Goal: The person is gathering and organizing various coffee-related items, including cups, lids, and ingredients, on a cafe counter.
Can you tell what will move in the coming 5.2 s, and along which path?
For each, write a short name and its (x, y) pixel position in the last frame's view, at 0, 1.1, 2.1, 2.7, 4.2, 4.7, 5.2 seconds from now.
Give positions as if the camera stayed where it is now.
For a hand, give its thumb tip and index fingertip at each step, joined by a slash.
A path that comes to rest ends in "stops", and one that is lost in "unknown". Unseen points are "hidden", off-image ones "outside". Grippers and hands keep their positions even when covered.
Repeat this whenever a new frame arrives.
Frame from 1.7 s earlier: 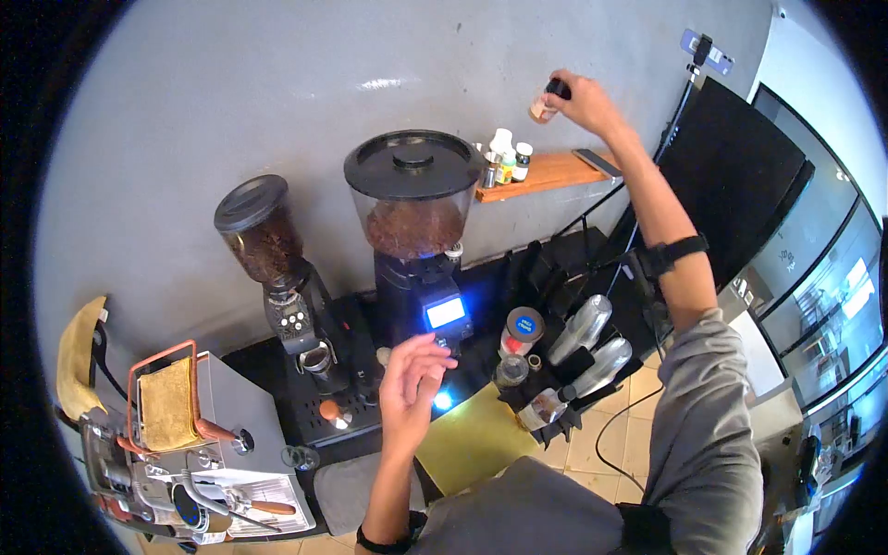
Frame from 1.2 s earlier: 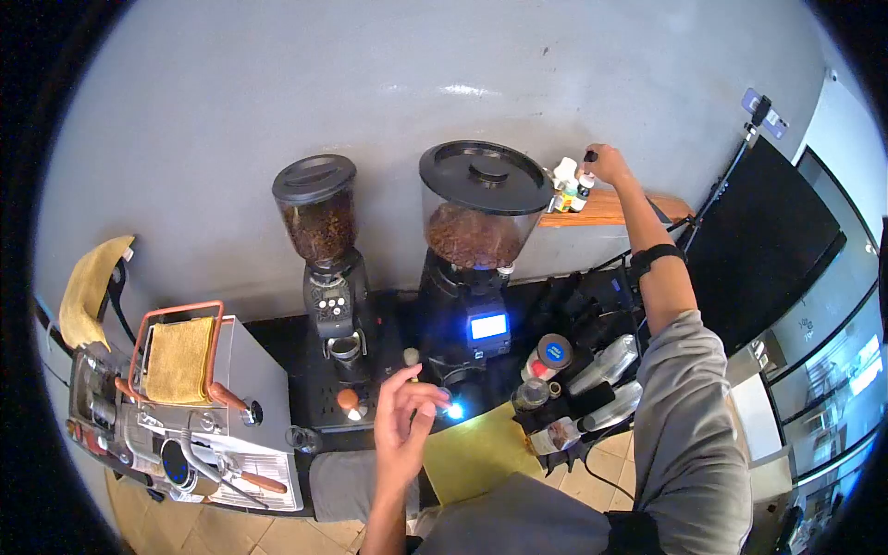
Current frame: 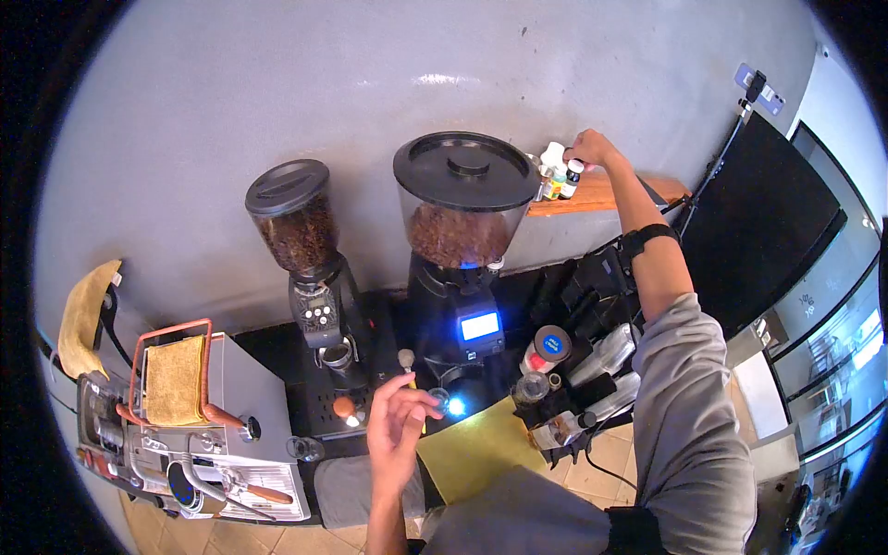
small clear glass: (305, 448) (305, 448) (305, 448) (299, 448) (554, 538) outside hidden
small clear glass: (441, 402) (441, 402) (441, 402) (437, 402) outside outside hidden
left hand: (424, 409)/(411, 377) (346, 412)/(355, 414) (348, 469)/(340, 457) (311, 449)/(282, 448) (564, 543)/(567, 532) outside unknown
right hand: (565, 161)/(579, 159) (687, 177)/(678, 167) (470, 457)/(466, 440) (428, 407)/(437, 392) outside/(593, 554) outside unknown

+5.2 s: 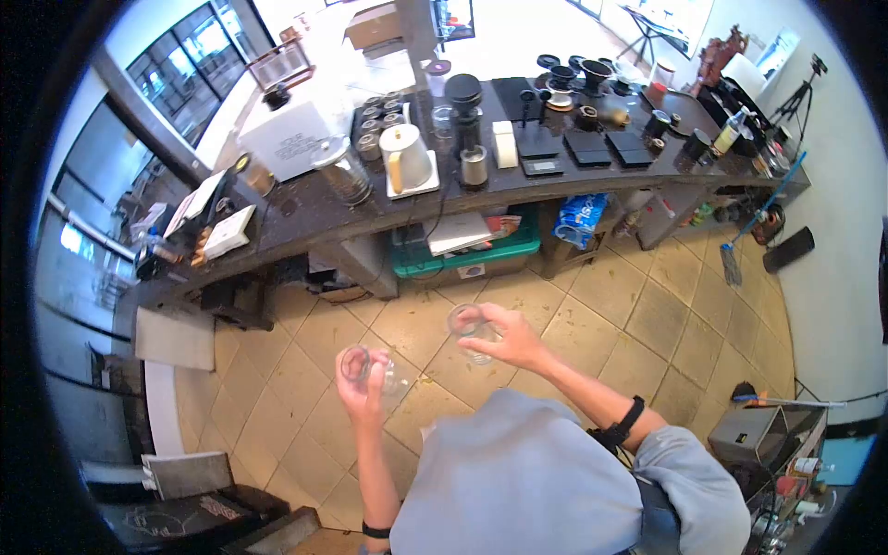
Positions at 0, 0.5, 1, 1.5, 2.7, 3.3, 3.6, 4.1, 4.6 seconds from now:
small clear glass: (372, 370) (417, 136) (393, 52) (443, 53) (476, 106) (476, 110) stops
small clear glass: (473, 330) (578, 180) (523, 54) (490, 89) (491, 109) stops
left hand: (379, 364)/(360, 350) (422, 133)/(418, 125) (377, 40)/(381, 39) (450, 50)/(439, 44) (478, 105)/(470, 95) (481, 110)/(473, 99) (481, 113)/(473, 101) (461, 66)/(454, 68) (399, 61)/(404, 66)
right hand: (464, 345)/(464, 322) (570, 175)/(582, 155) (518, 49)/(529, 40) (488, 87)/(490, 78) (495, 105)/(494, 97) (496, 105)/(494, 97) (496, 105)/(495, 97) (496, 78)/(493, 66) (446, 106)/(438, 96)

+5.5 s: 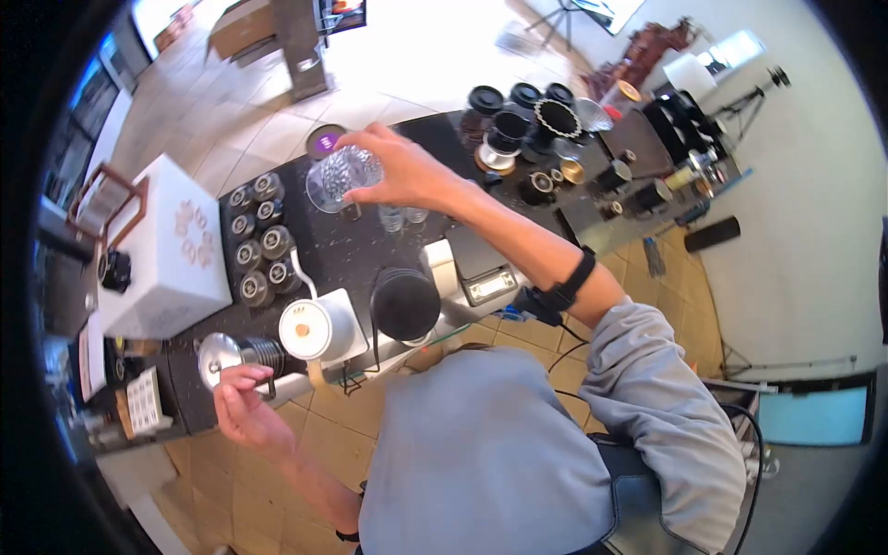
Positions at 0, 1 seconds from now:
textured clear glass tumbler: (344, 178) (688, 294)
left hand: (223, 388)/(247, 387) (694, 309)/(682, 318)
right hand: (356, 200)/(346, 146) (715, 305)/(708, 286)

